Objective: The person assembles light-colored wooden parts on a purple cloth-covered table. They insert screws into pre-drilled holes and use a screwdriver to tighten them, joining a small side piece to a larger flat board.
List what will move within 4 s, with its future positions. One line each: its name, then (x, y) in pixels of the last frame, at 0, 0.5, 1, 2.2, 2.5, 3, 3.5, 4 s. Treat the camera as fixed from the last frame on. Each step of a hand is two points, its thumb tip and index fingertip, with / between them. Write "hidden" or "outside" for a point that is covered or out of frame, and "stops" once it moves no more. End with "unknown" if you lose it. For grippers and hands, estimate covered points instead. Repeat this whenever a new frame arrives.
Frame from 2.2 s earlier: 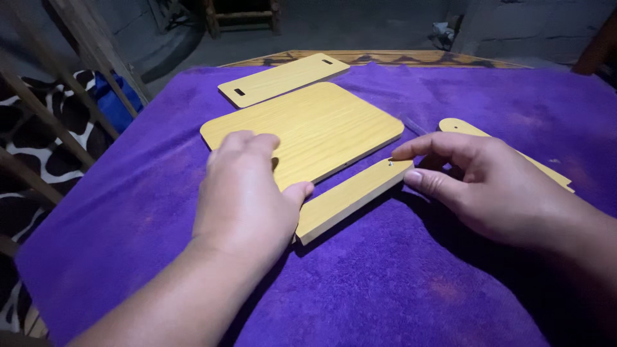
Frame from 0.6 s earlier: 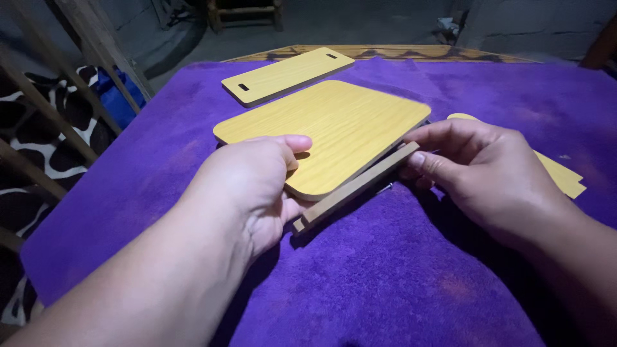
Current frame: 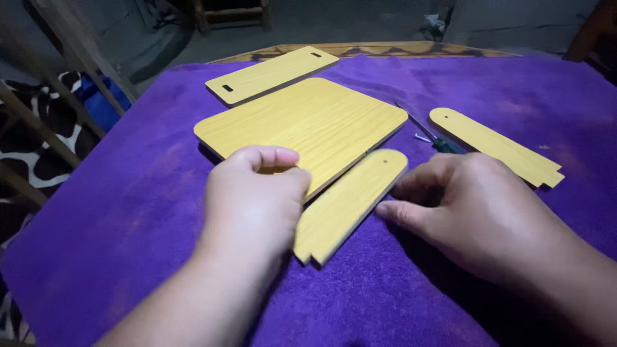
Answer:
narrow wooden side piece with rounded end: (349, 205) (341, 188) (352, 165) (357, 160) (360, 174) (351, 201) (336, 208) (328, 210)
small silver screw: hidden hidden (364, 189) (392, 128) (394, 150) (384, 171) (376, 168) (368, 168)
left hand: (303, 173)/(294, 164) (368, 217)/(322, 185) (328, 199)/(333, 195) (355, 184)/(372, 144) (350, 201)/(371, 181) (367, 162)/(322, 148) (239, 115)/(217, 135) (233, 131)/(221, 138)
right hand: (389, 211)/(401, 200) (380, 189)/(385, 182) (376, 193)/(376, 184) (406, 136)/(406, 141) (408, 155)/(408, 156) (400, 189)/(394, 170) (388, 184)/(388, 168) (380, 183)/(373, 167)

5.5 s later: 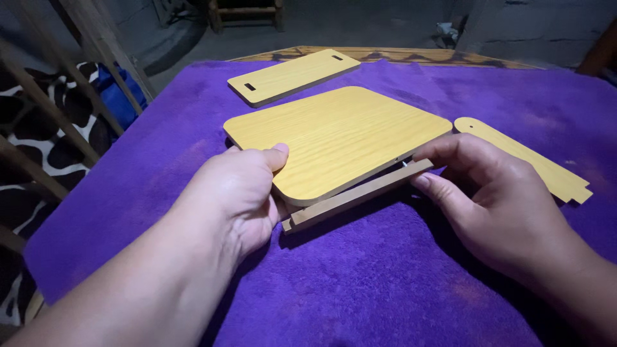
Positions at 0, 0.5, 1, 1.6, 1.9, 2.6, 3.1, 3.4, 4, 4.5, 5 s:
large wooden board with rounded corners: (333, 137) (336, 137) (334, 138) (324, 133) (315, 127) (320, 120) (321, 119) (324, 115) (325, 120) stops
narrow wooden side piece with rounded end: (359, 197) (358, 197) (357, 198) (344, 197) (348, 189) (343, 182) (327, 177) (325, 173) (325, 176) (324, 177) (323, 182)
small silver screw: (405, 164) (403, 162) hidden hidden hidden (388, 158) (372, 153) (370, 150) (378, 154) (379, 156) (383, 158)
green-handled screwdriver: (441, 128) (441, 128) (441, 128) (441, 128) (441, 128) (441, 128) (470, 167) (494, 186) stops
left hand: (278, 136)/(292, 137) (278, 138)/(285, 135) (274, 141)/(281, 138) (318, 149)/(298, 129) (338, 192)/(310, 142) (320, 188)/(297, 140) (306, 173)/(282, 136) (307, 169)/(283, 129) (310, 170)/(284, 131) (309, 166)/(284, 136) (281, 152)/(273, 140)
right hand: (421, 181)/(417, 170) (418, 178)/(412, 164) (419, 173)/(415, 155) (399, 164)/(398, 154) (402, 162)/(403, 146) (480, 169)/(496, 154) (522, 185)/(498, 172) (498, 207)/(508, 197) (496, 202)/(513, 191) (489, 199)/(508, 183) (493, 203)/(502, 179)

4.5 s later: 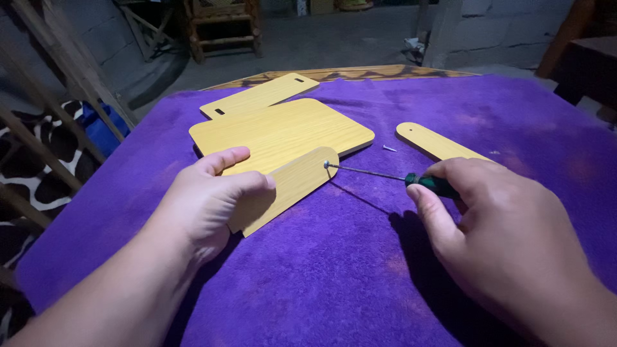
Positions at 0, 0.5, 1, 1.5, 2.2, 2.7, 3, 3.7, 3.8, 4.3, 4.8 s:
small silver screw: (327, 165) (330, 167) (330, 156) (332, 155) (331, 154) (333, 156) (333, 155) (334, 159) (336, 158) (333, 155) (335, 153)
left hand: (270, 179)/(252, 156) (248, 169)/(242, 160) (252, 171)/(245, 158) (254, 167)/(248, 158) (260, 166)/(264, 157) (261, 169)/(266, 159) (263, 168)/(270, 162) (229, 151)/(265, 167) (204, 156)/(262, 171) (258, 164)/(271, 163) (268, 171)/(272, 163)
right hand: (413, 192)/(431, 179) (417, 196)/(427, 175) (415, 214)/(425, 201) (414, 195)/(422, 201) (395, 198)/(413, 182) (408, 194)/(420, 212) (408, 198)/(425, 196) (411, 196)/(427, 196) (410, 196)/(426, 196) (409, 192)/(415, 213) (415, 183)/(427, 189)

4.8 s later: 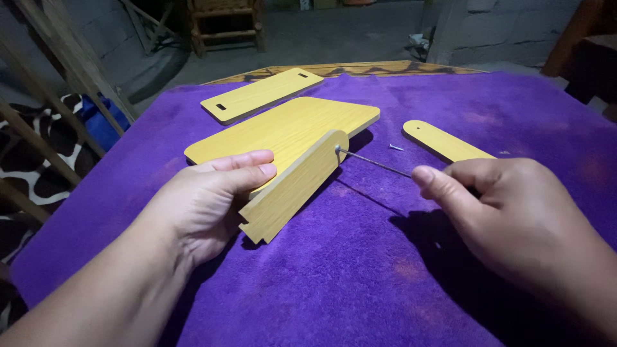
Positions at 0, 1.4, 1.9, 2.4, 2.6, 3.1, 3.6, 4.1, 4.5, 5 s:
green-handled screwdriver: (411, 176) (427, 171) (414, 170) (426, 174) (415, 171) (426, 167) (423, 178) (410, 181) (420, 181) (418, 183)
left hand: (269, 168)/(274, 159) (266, 161)/(262, 159) (246, 150)/(261, 163) (264, 166)/(262, 182) (259, 169)/(260, 183) (246, 159)/(274, 164) (251, 162)/(271, 169) (259, 170)/(269, 180) (264, 171)/(274, 180) (270, 162)/(283, 172)
right hand: (421, 182)/(433, 189) (424, 188)/(442, 180) (431, 183)/(439, 189) (420, 187)/(441, 164) (425, 184)/(445, 179) (426, 180)/(442, 170) (411, 192)/(432, 176) (420, 183)/(424, 197) (407, 187)/(430, 184) (410, 200)/(433, 180)

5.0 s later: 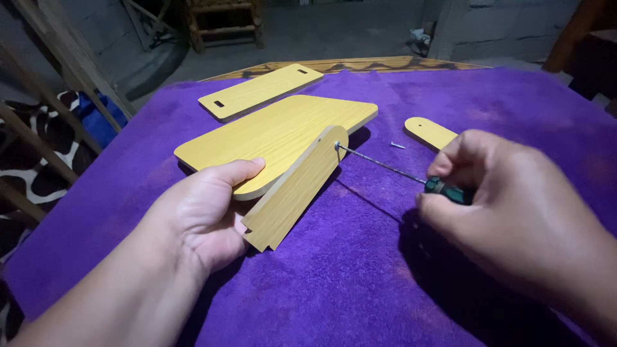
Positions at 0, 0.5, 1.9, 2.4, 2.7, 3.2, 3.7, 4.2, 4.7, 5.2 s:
narrow wooden side piece with rounded end: (295, 187) (294, 187) (293, 185) (292, 186) (293, 186) (291, 186) (291, 186) (284, 185) (276, 185) (273, 189)
green-handled screwdriver: (421, 181) (422, 168) (428, 154) (424, 155) (427, 162) (427, 154) (422, 151) (414, 163) stops
left hand: (271, 159)/(284, 170) (262, 164)/(269, 182) (258, 161)/(278, 171) (259, 155)/(278, 164) (254, 162)/(275, 168) (261, 160)/(279, 172) (254, 162)/(270, 172) (243, 159)/(267, 174) (244, 161)/(258, 169) (247, 162)/(255, 167)
right hand: (413, 198)/(437, 178) (434, 168)/(447, 168) (456, 165)/(459, 150) (463, 167)/(475, 155) (472, 163)/(460, 163) (465, 171)/(477, 155) (450, 174)/(476, 141) (434, 171)/(445, 176) (446, 175)/(469, 181) (438, 171)/(466, 170)

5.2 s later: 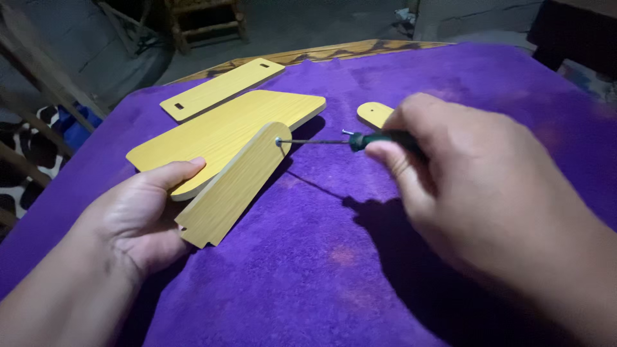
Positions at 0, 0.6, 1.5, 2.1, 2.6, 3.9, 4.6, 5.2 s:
green-handled screwdriver: (350, 143) (357, 143) (361, 152) (359, 154) (355, 147) (368, 145) (362, 151) (360, 158)
right hand: (376, 150)/(405, 146) (387, 160)/(410, 159) (386, 152)/(406, 172) (386, 148)/(398, 173) (372, 157)/(389, 144) (397, 162)/(407, 140) (375, 164)/(396, 154) (380, 185)/(396, 173)

